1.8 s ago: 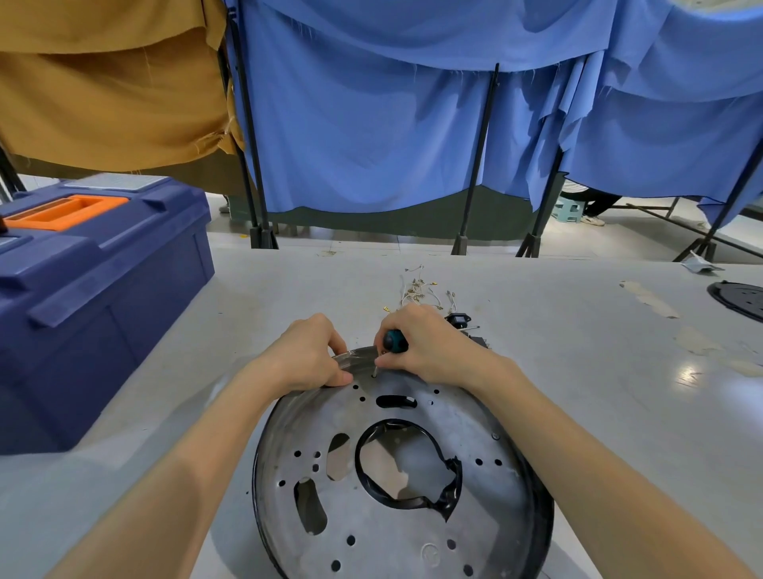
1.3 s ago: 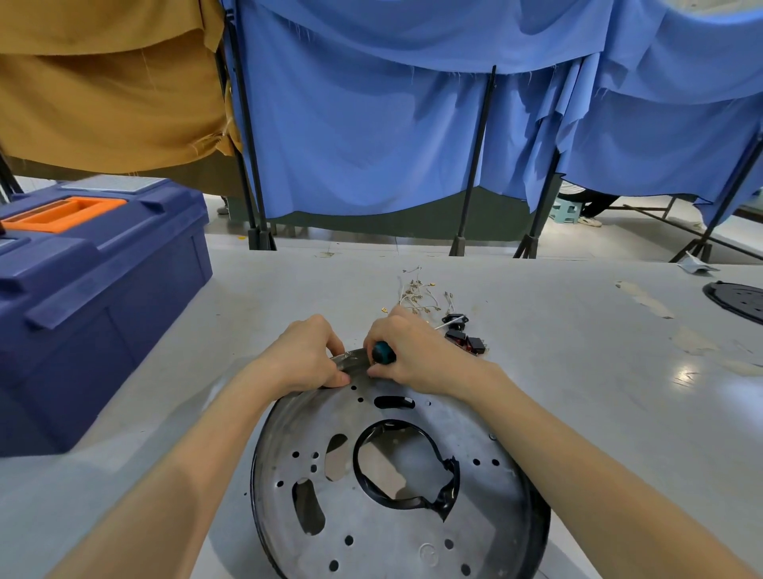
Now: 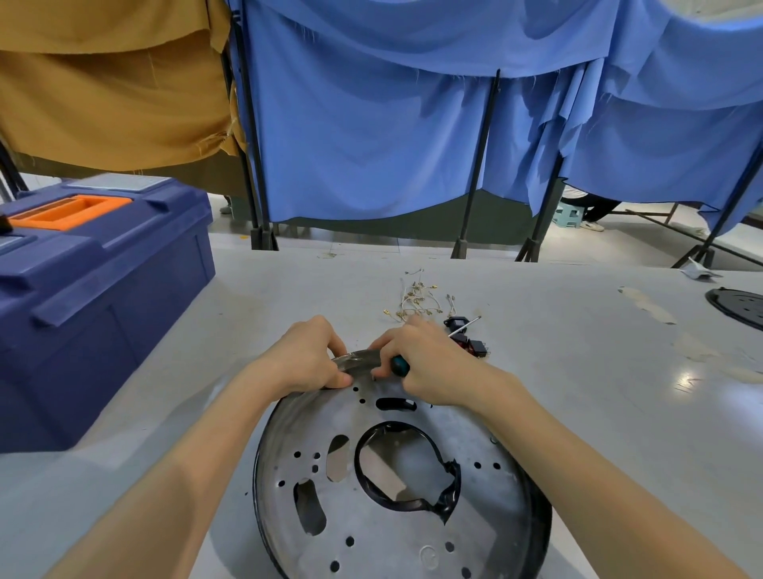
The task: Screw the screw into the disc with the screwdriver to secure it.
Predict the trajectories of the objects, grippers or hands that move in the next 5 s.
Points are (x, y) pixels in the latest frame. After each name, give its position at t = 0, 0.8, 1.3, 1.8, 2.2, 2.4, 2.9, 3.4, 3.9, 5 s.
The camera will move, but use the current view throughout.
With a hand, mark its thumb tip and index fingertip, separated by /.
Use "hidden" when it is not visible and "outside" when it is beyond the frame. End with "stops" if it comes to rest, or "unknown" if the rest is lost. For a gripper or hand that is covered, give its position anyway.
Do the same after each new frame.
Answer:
round metal disc with black base: (403, 478) (400, 475) (393, 472) (349, 455) (347, 454) (347, 454) (339, 433) (342, 429) (325, 423) (332, 405)
teal-handled screwdriver: (407, 361) (403, 364) (515, 336) (500, 365) (486, 367) (483, 361) (496, 378) (450, 331) (466, 355) (451, 343)
long silver screw: hidden hidden (371, 374) (382, 364) (393, 369) (393, 370) (418, 376) (423, 376) (424, 425) (417, 432)
left hand: (350, 381)/(350, 375) (349, 378)/(348, 372) (349, 377)/(346, 375) (357, 360)/(359, 358) (341, 370)/(323, 336) (327, 382)/(305, 353) (355, 361)/(345, 333) (338, 367)/(293, 344) (362, 364)/(361, 302) (356, 372)/(363, 372)
right hand: (384, 365)/(380, 377) (383, 368)/(378, 381) (503, 353)/(494, 344) (477, 387)/(496, 375) (483, 386)/(491, 366) (472, 378)/(489, 360) (457, 374)/(465, 373) (416, 336)/(421, 344) (437, 378)/(450, 383) (423, 350)/(435, 360)

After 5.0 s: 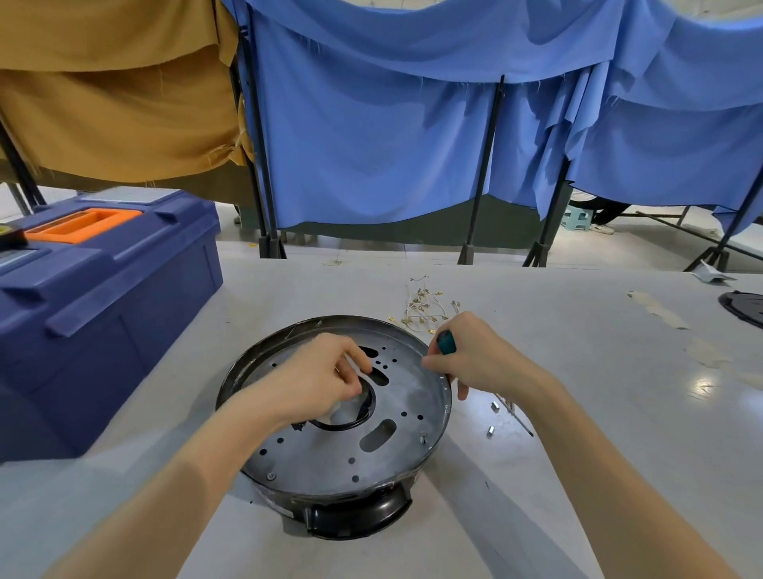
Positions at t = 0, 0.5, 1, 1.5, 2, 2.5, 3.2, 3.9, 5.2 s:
round metal disc with black base: (336, 413) (336, 412) (335, 415) (341, 393) (340, 387) (341, 384) (341, 381) (343, 375) (342, 367)
teal-handled screwdriver: (455, 351) (467, 379) (469, 384) (460, 364) (480, 376) (497, 375) (498, 390) (504, 414) (478, 452)
long silver screw: (422, 441) (422, 443) (419, 450) (393, 448) hidden hidden hidden hidden hidden
left hand: (360, 380)/(367, 381) (389, 411)/(355, 423) (356, 399)/(352, 386) (362, 395)/(359, 394) (435, 448)/(425, 420) (378, 482)/(385, 441) (376, 491)/(382, 447) (383, 452)/(372, 443) (356, 436)/(370, 419)
right hand: (427, 358)/(439, 367) (431, 362)/(442, 364) (440, 367)/(446, 365) (444, 382)/(454, 368) (446, 350)/(454, 359) (459, 341)/(462, 357) (447, 357)/(455, 361) (457, 382)/(459, 376) (434, 416)/(433, 412)

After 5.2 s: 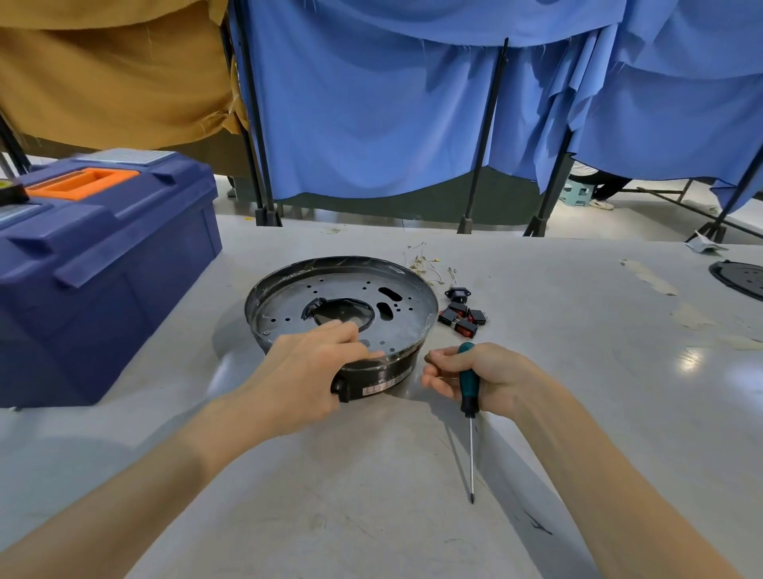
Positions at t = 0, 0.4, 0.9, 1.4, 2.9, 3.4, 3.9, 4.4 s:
round metal disc with black base: (342, 320) (348, 297) (331, 260) (326, 251) (341, 266) (352, 286) (343, 304) (344, 319)
teal-handled screwdriver: (470, 400) (455, 394) (419, 360) (393, 330) (404, 338) (429, 366) (443, 413) (439, 430)
small silver sleeve nut: (428, 357) (414, 347) (392, 301) (387, 261) hidden hidden hidden hidden
left hand: (356, 383)/(369, 368) (338, 331)/(366, 307) (317, 263)/(361, 239) (312, 243)/(354, 222) (346, 268)/(371, 247) (370, 306)/(381, 282) (371, 355)/(378, 336) (361, 387)/(394, 355)
right hand: (429, 368)/(428, 365) (416, 363)/(408, 358) (389, 310)/(382, 313) (379, 272)/(374, 272) (391, 288)/(392, 285) (404, 326)/(397, 312) (418, 378)/(407, 356) (410, 388)/(407, 379)

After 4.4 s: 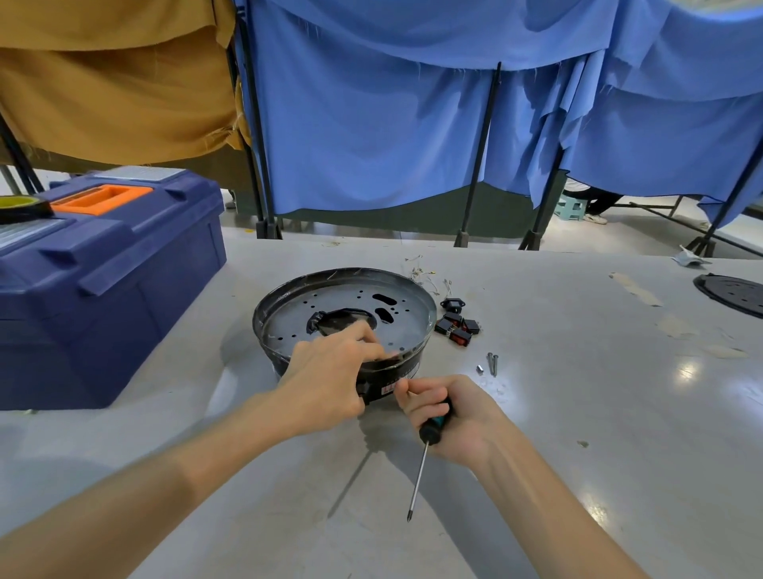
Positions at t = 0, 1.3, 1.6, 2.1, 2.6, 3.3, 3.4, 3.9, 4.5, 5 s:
round metal disc with black base: (345, 327) (342, 355) (334, 387) (339, 447) (344, 441) (344, 442) (343, 442) (344, 442) (345, 441) (347, 436)
teal-handled screwdriver: (433, 430) (463, 375) (467, 376) (447, 359) (444, 319) (474, 324) (472, 326) (472, 328) (456, 316) (447, 314)
long silver screw: hidden hidden (420, 408) (438, 407) (441, 399) stops
left hand: (360, 391)/(391, 361) (389, 387)/(405, 369) (413, 431)/(422, 389) (449, 437)/(414, 375) (453, 426)/(423, 372) (452, 427)/(424, 372) (452, 428)/(422, 372) (453, 427)/(423, 372) (448, 422)/(429, 367) (460, 337)/(454, 334)
right hand: (406, 391)/(403, 383) (431, 357)/(429, 337) (430, 363)/(412, 349) (412, 367)/(371, 341) (403, 316)/(414, 319) (472, 252)/(484, 278) (469, 257)/(479, 283) (467, 257)/(476, 283) (453, 262)/(441, 293) (446, 271)/(426, 275)

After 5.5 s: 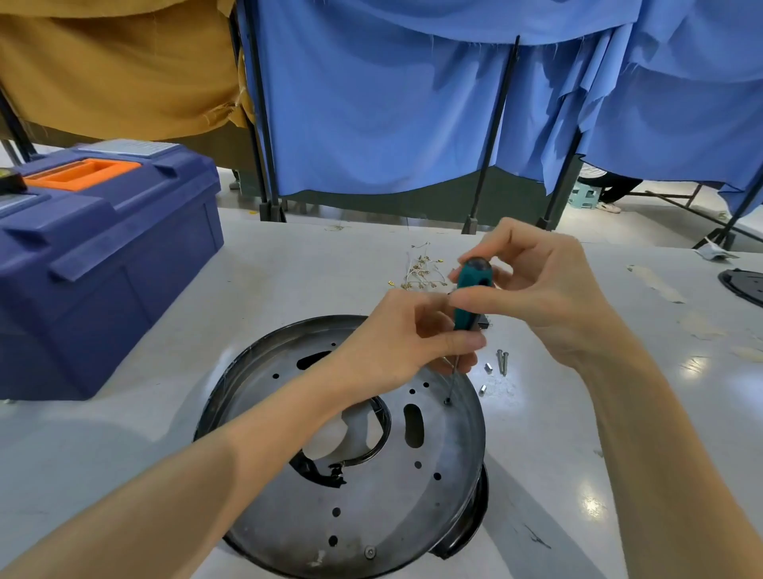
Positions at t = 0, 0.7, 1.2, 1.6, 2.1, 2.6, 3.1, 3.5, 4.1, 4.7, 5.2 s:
teal-handled screwdriver: (466, 315) (467, 315) (482, 319) (472, 314) (478, 316) (469, 315) (469, 316) (465, 313) (465, 318) (474, 317) (473, 320)
left hand: (477, 336)/(480, 331) (466, 333)/(487, 338) (468, 333)/(492, 344) (476, 324)/(488, 336) (475, 332)/(487, 333) (472, 330)/(488, 340) (478, 334)/(494, 345) (478, 327)/(481, 334) (477, 339)/(495, 341) (465, 330)/(485, 335) (471, 335)/(486, 339)
right hand: (451, 301)/(467, 272) (443, 282)/(445, 273) (447, 278)/(451, 270) (431, 265)/(465, 282) (445, 258)/(494, 273) (430, 271)/(465, 275) (424, 277)/(456, 289) (429, 262)/(490, 295) (421, 275)/(450, 289) (454, 281)/(471, 279) (445, 281)/(470, 286)

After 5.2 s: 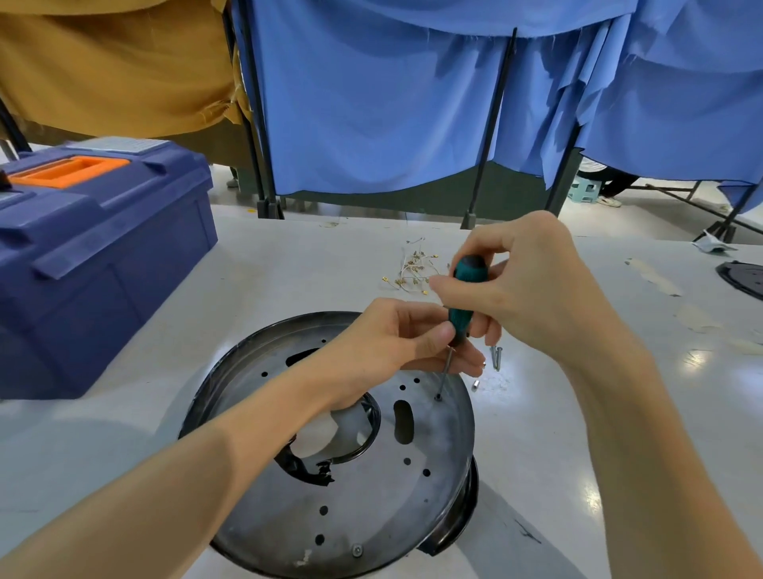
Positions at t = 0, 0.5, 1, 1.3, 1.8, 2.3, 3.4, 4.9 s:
teal-handled screwdriver: (460, 314) (464, 311) (449, 307) stops
left hand: (458, 330)/(474, 334) (463, 333)/(476, 331) (459, 325)/(469, 323) (449, 323)/(473, 334) (450, 313)/(471, 335) (447, 314)/(474, 335) (451, 322)/(465, 326) (460, 333)/(471, 327)
right hand: (431, 275)/(457, 280) (429, 278)/(462, 290) (430, 269)/(444, 254) (420, 277)/(433, 257) (426, 278)/(434, 261) (414, 279)/(426, 262) (434, 265)/(447, 258) (418, 259)/(460, 282)

